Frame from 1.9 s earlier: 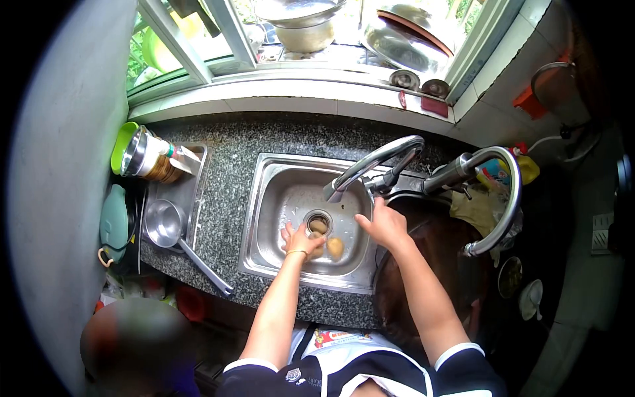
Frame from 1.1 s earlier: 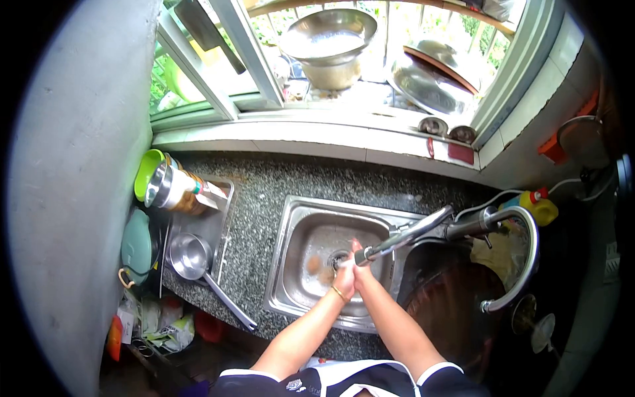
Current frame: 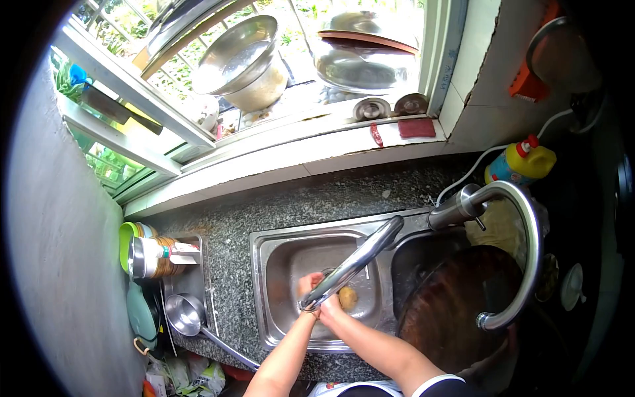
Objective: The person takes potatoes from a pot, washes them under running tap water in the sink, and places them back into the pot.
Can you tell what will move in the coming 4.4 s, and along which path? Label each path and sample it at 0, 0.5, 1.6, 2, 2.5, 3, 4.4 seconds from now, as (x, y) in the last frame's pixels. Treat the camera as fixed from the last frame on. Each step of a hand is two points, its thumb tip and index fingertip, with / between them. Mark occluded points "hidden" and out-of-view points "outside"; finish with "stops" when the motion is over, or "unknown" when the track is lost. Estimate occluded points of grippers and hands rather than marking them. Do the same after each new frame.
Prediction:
left hand: (320, 282)/(321, 278) (327, 278)/(330, 276) (316, 278)/(316, 279) (324, 298)/(317, 293) (323, 338)/(326, 319) (311, 341)/(318, 337) outside
right hand: (321, 280)/(314, 279) (329, 285)/(319, 283) (326, 272)/(321, 272) (328, 275)/(313, 278) (350, 317)/(337, 304) (350, 324)/(340, 313) (352, 355)/(348, 340)

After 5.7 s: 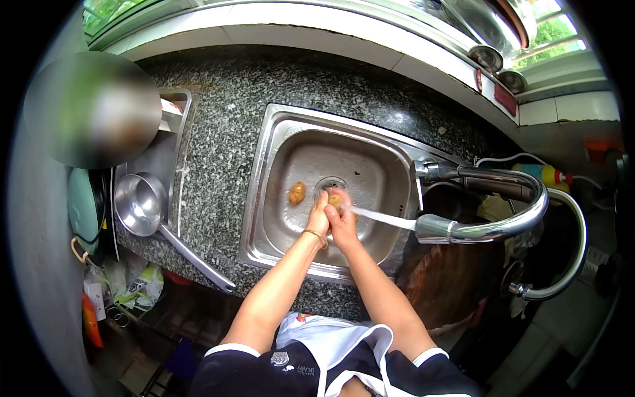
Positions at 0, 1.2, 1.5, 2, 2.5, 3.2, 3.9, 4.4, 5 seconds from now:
small oval potato: (297, 194) (297, 194) (297, 194) (297, 194) (297, 194) (297, 193) (335, 207) (340, 213) (329, 210)
round brownish potato: (335, 200) (332, 215) (332, 208) (338, 205) (334, 212) (337, 194) (371, 208) stops
left hand: (329, 192)/(338, 197) (324, 200)/(338, 199) (335, 204)/(334, 202) (329, 197)/(331, 192) (327, 195)/(329, 200) (315, 187)/(315, 183) (323, 193)/(336, 209) (341, 216)/(336, 203) (323, 199)/(332, 201)
right hand: (327, 207)/(333, 192) (336, 201)/(334, 200) (349, 193)/(335, 195) (349, 186)/(337, 191) (339, 196)/(335, 198) (331, 195)/(344, 187) (343, 187)/(338, 199) (341, 195)/(341, 211) (330, 199)/(333, 201)

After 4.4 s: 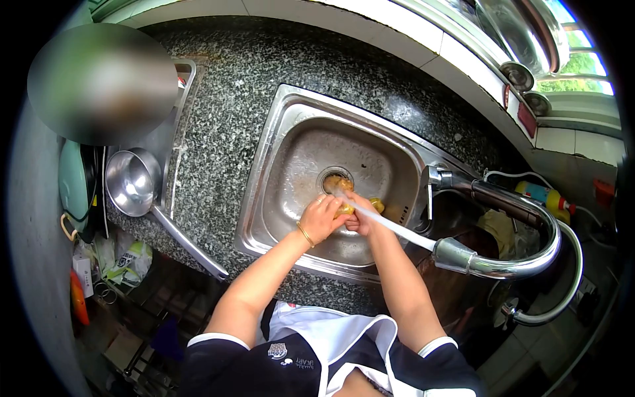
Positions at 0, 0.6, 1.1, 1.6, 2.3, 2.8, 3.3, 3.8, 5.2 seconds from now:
small oval potato: (344, 208) (333, 204) (352, 194) (368, 184) stops
brown blotchy potato: (342, 186) (342, 186) (342, 186) (342, 186) (341, 193) (341, 198) (343, 211) (345, 211) (341, 201)
left hand: (345, 212)/(341, 198) (327, 190)/(336, 193) (334, 192)/(335, 198) (332, 179)/(326, 170) (335, 191)/(332, 198) (344, 198)/(340, 189) (336, 189)/(345, 203) (335, 190)/(340, 201) (332, 188)/(334, 186)
right hand: (346, 189)/(345, 206) (335, 194)/(338, 195) (344, 188)/(344, 190) (360, 184)/(370, 178) (340, 191)/(337, 198) (347, 184)/(338, 200) (355, 197)/(348, 200) (354, 190)/(345, 196) (354, 188)/(341, 189)

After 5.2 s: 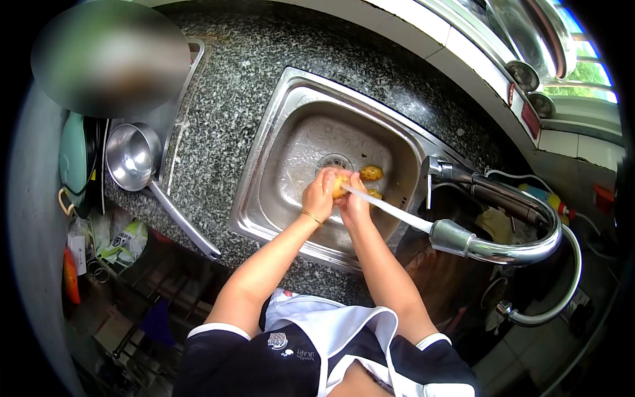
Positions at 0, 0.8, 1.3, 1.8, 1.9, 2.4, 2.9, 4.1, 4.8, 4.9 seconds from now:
brown blotchy potato: (339, 186) (344, 186) (362, 170) (379, 153) (366, 153) stops
large yellow potato: (348, 199) (348, 199) (348, 199) (348, 199) (348, 199) (348, 199) (348, 199) (336, 193) stops
left hand: (331, 173)/(334, 172) (333, 181)/(338, 178) (329, 173)/(327, 168) (339, 175)/(338, 168) (339, 175)/(336, 167) (335, 174)/(342, 195) (331, 195)/(334, 178) (329, 174)/(320, 181) (334, 171)/(332, 179) (334, 169)/(342, 193)
right hand: (354, 175)/(341, 175) (359, 184)/(347, 181) (369, 174)/(370, 160) (375, 177)/(380, 157) (363, 177)/(371, 163) (331, 192)/(338, 183) (360, 167)/(372, 161) (338, 178)/(341, 178) (338, 181)/(344, 183) (335, 191)/(345, 183)

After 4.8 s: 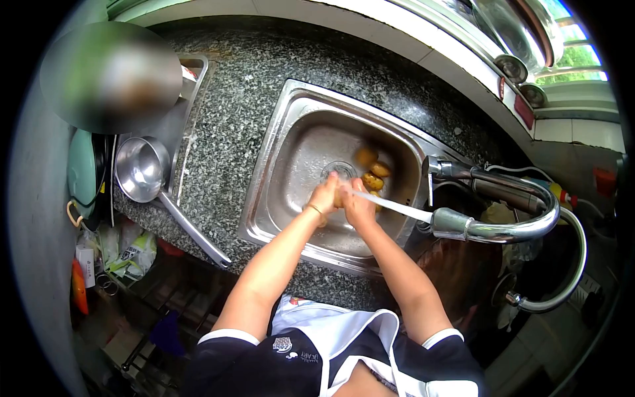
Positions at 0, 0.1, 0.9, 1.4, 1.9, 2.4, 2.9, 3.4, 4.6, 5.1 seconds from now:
brown blotchy potato: (366, 156) (366, 156) (366, 156) (366, 156) (375, 172) (352, 204) (338, 186) (398, 194) (400, 238) hidden
elongated yellow potato: (380, 170) (380, 170) (380, 170) (364, 189) (348, 206) (334, 222) (335, 202) (383, 216) (377, 236) hidden
large yellow potato: (339, 198) (340, 200) (332, 187) (331, 200) (294, 207) (315, 217) (309, 197) (351, 211) (345, 234) (322, 218)
left hand: (338, 176)/(337, 185) (338, 175)/(347, 198) (321, 174)/(327, 173) (337, 185)/(335, 183) (323, 220)/(323, 200) (331, 210)/(332, 197) (327, 176)/(327, 173) (356, 181)/(371, 190) (365, 209)/(366, 192) (322, 238)/(329, 210)
right hand: (342, 185)/(348, 188) (340, 195)/(349, 188) (348, 170)/(332, 170) (361, 181)/(373, 165) (370, 193)/(363, 183) (340, 213)/(351, 204) (339, 182)/(337, 178) (385, 189)/(382, 187) (392, 209)/(388, 194) (360, 229)/(360, 209)

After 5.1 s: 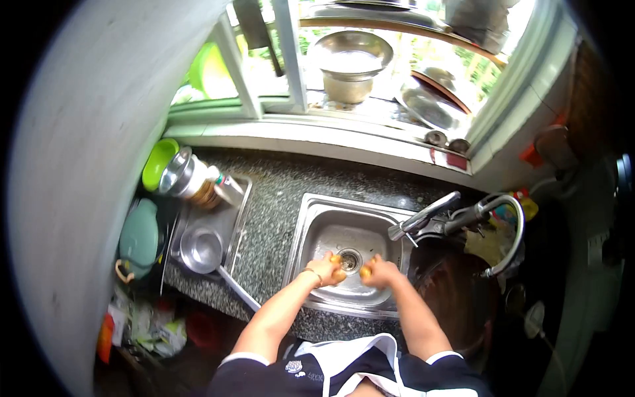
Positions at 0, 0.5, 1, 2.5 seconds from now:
large yellow potato: (338, 274) (340, 286) (309, 277) (210, 319)
left hand: (340, 284)/(342, 268) (349, 285)/(347, 276) (317, 294)/(307, 272) (213, 325)/(209, 318)
right hand: (363, 273)/(363, 265) (371, 273)/(372, 263) (343, 265)/(335, 259) (218, 316)/(215, 309)

